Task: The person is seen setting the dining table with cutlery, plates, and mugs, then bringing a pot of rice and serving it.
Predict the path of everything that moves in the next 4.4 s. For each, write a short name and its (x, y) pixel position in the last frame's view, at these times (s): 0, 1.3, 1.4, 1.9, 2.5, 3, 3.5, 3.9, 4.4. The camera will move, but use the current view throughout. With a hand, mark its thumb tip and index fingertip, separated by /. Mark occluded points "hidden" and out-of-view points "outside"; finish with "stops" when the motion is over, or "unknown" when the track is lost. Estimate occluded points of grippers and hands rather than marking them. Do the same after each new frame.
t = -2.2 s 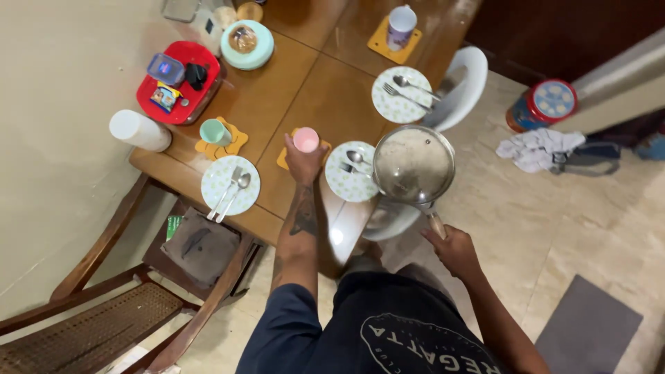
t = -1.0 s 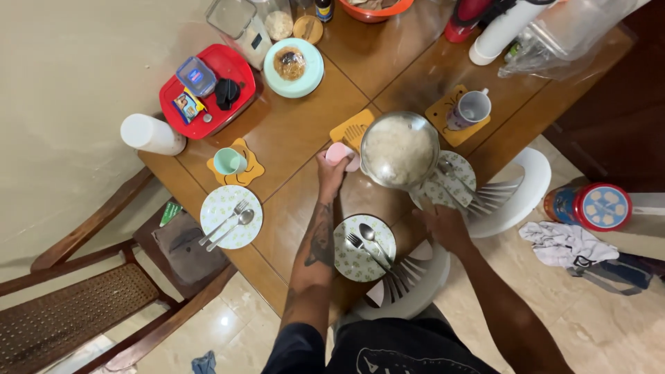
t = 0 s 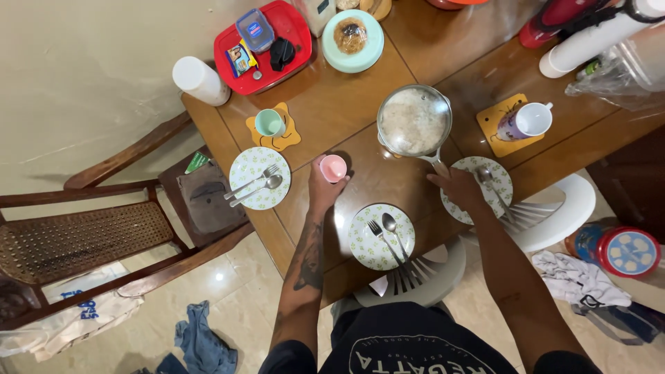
pink plastic cup: (332, 168) (335, 167) (335, 167) (361, 177) (395, 173) (414, 184) (426, 188) (405, 188) (392, 222)
round wooden coaster: (378, 7) (378, 7) (378, 7) (378, 7) (374, 1) (403, 29) (401, 47) (343, 179) (342, 189)
left hand: (348, 176)/(323, 157) (323, 153)/(314, 146) (323, 155)/(316, 150) (365, 93)/(359, 85) (389, 22)/(388, 14) (414, 53)/(402, 26) (410, 64)/(394, 40) (351, 190)/(331, 173) (345, 204)/(331, 185)
right hand: (430, 177)/(447, 188) (352, 199)/(353, 179) (335, 199)/(336, 159) (356, 193)/(358, 164) (385, 195)/(389, 164) (401, 204)/(408, 174) (412, 205)/(425, 172) (392, 200)/(409, 170) (380, 231)/(399, 203)

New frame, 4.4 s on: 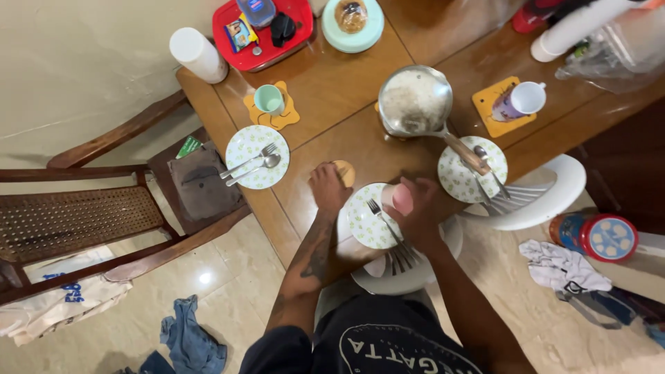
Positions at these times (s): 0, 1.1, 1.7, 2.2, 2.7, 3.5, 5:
pink plastic cup: (399, 198) (335, 232) (315, 278) (317, 276) (423, 180) (519, 92) (518, 97)
round wooden coaster: (343, 173) (334, 188) stops
purple and white mug: (521, 101) (510, 76) (327, 186) (332, 188) (331, 182) stops
steel spoon: (492, 169) (492, 169) (492, 169) (492, 169) (492, 169) (492, 169) (484, 154)
left hand: (348, 186)/(335, 166) (358, 235)/(327, 224) (332, 286)/(300, 272) (336, 287)/(302, 270) (438, 211)/(406, 179) (439, 211)/(415, 194) (428, 168)/(414, 172)
right hand: (387, 209)/(406, 180) (501, 84)/(529, 51) (320, 201)/(315, 177) (334, 211)/(316, 171) (422, 200)/(420, 160) (507, 115)/(529, 74) (489, 173)/(490, 161)

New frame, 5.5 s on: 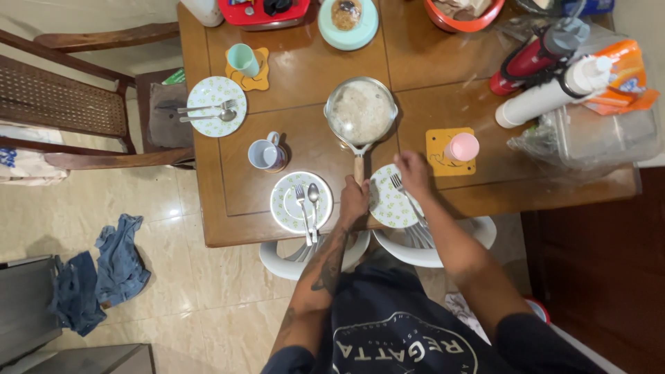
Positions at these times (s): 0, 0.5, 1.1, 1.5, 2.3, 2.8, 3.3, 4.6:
steel saucepan of rice with glass lid: (361, 112) (348, 106) (327, 105) (327, 105) (327, 105) (327, 105) (327, 105) hidden
steel fork: (406, 196) (406, 196) (406, 196) (406, 196) (398, 198) (392, 206) (392, 206) hidden
steel fork: (303, 210) (303, 210) (303, 210) (303, 210) (303, 210) (303, 210) (300, 206) (260, 253)
steel spoon: (314, 207) (314, 207) (314, 207) (314, 207) (314, 207) (314, 207) (309, 207) (264, 248)
left hand: (367, 180)/(356, 180) (350, 174)/(338, 171) (341, 173)/(328, 165) (354, 202)/(342, 200) (398, 224)/(402, 213) (307, 223)/(303, 214) (302, 218)/(299, 210) (134, 341)/(131, 338)
right hand: (396, 159)/(402, 154) (366, 112)/(370, 113) (381, 160)/(389, 155) (404, 205)/(413, 196) (409, 197)/(414, 189) (360, 230)/(364, 227) (317, 241)/(317, 230) (177, 320)/(179, 305)

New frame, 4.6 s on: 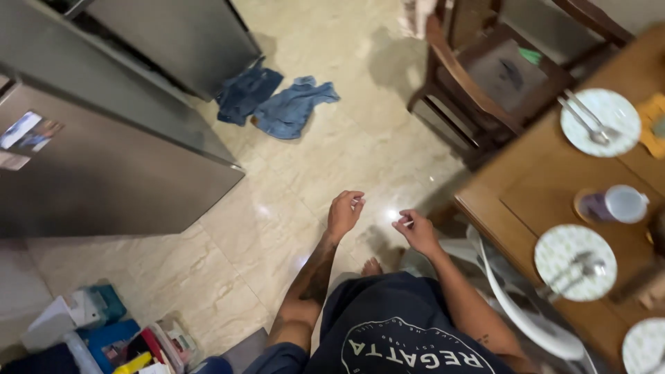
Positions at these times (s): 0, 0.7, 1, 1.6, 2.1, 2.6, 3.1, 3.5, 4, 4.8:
light blue denim shorts: (291, 108) (291, 108) (291, 108) (291, 108) (293, 107) (297, 81) (304, 37) outside outside (378, 195)
left hand: (364, 199)/(363, 194) (287, 126)/(284, 123) (260, 117)/(254, 112) (242, 124)/(235, 122) (261, 121)/(261, 118) (279, 105)/(275, 93) (261, 32)/(262, 32) outside outside (342, 168)/(362, 162)
right hand: (395, 221)/(402, 212) (336, 125)/(341, 122) (310, 88)/(319, 89) (290, 141)/(296, 141) (288, 132)/(297, 122) (294, 68)/(296, 64) (339, 2)/(348, 15) outside outside (428, 227)/(425, 227)

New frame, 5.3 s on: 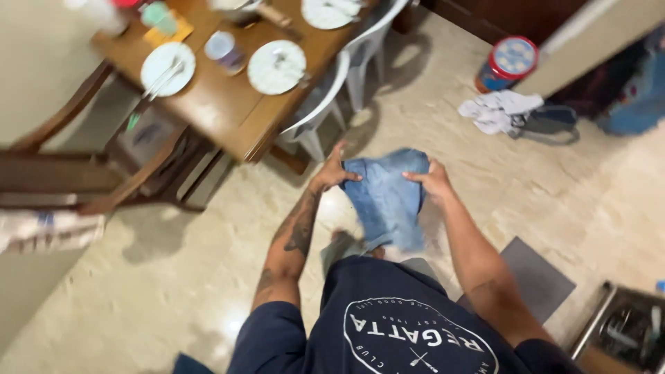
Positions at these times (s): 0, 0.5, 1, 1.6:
light blue denim shorts: (388, 197) (477, 53) (506, 1) outside
left hand: (361, 177)/(345, 139) (426, 58)/(434, 45) outside outside
right hand: (403, 175)/(406, 160) (494, 73)/(503, 62) (519, 9)/(522, 3) outside

